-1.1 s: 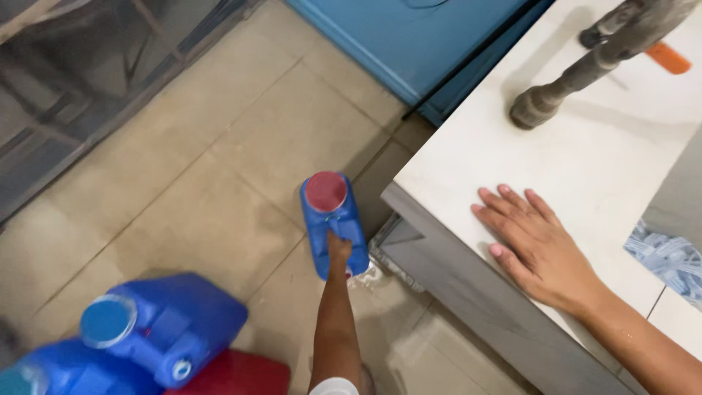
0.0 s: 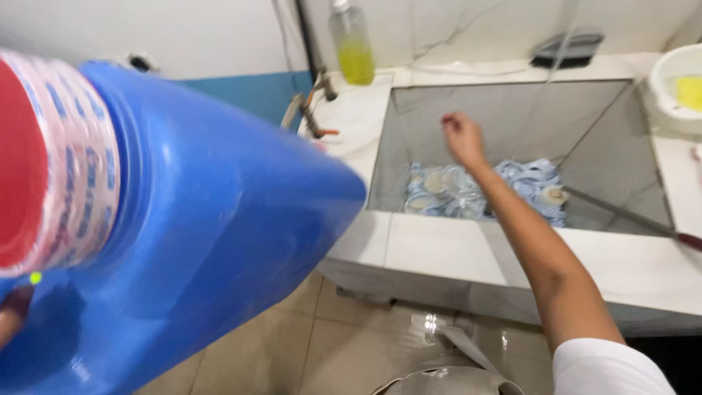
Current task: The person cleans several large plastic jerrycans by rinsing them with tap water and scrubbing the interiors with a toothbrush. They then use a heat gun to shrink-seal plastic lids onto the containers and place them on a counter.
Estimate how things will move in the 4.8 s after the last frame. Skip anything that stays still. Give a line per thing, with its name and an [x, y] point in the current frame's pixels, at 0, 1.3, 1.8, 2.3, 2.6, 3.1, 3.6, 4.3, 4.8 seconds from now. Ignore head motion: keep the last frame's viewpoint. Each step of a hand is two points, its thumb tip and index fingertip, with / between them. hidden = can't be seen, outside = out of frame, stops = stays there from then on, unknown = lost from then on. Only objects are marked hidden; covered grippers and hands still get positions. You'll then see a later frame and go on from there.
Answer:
blue plastic jerrycan: [175, 225] [524, 158] [528, 169] [524, 177] [536, 180] [523, 171] [511, 160] [510, 158] [502, 100]
large red screw lid: [38, 165] [592, 75] [594, 92] [602, 132] [612, 137] [625, 116] outside outside outside
left hand: [82, 289]/[61, 258] [539, 110]/[536, 91] [564, 141]/[548, 132] [534, 150]/[534, 144] [547, 150]/[547, 148] [530, 144]/[528, 141] [518, 131]/[500, 128] [456, 131]/[453, 135] [396, 152]/[412, 161]
right hand: [447, 123]/[442, 121] [553, 53]/[540, 62] [565, 54]/[583, 51] [559, 141]/[562, 140] [563, 140]/[581, 132] [604, 156]/[633, 114] outside [508, 122]/[528, 91] outside

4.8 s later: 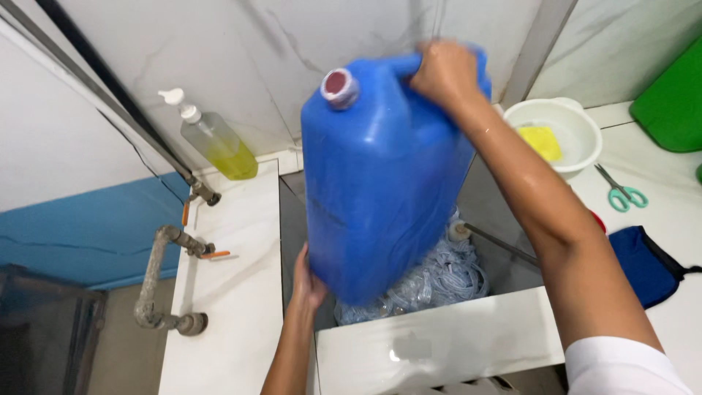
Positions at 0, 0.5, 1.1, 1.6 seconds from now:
blue plastic jerrycan: [386, 176] [369, 180] [367, 165] [408, 117]
left hand: [299, 241]/[320, 241] [257, 248]/[274, 241] [232, 158]/[247, 158] outside
right hand: [404, 71]/[420, 57] [402, 84]/[421, 82] [451, 122]/[460, 134] [416, 175]/[394, 177]

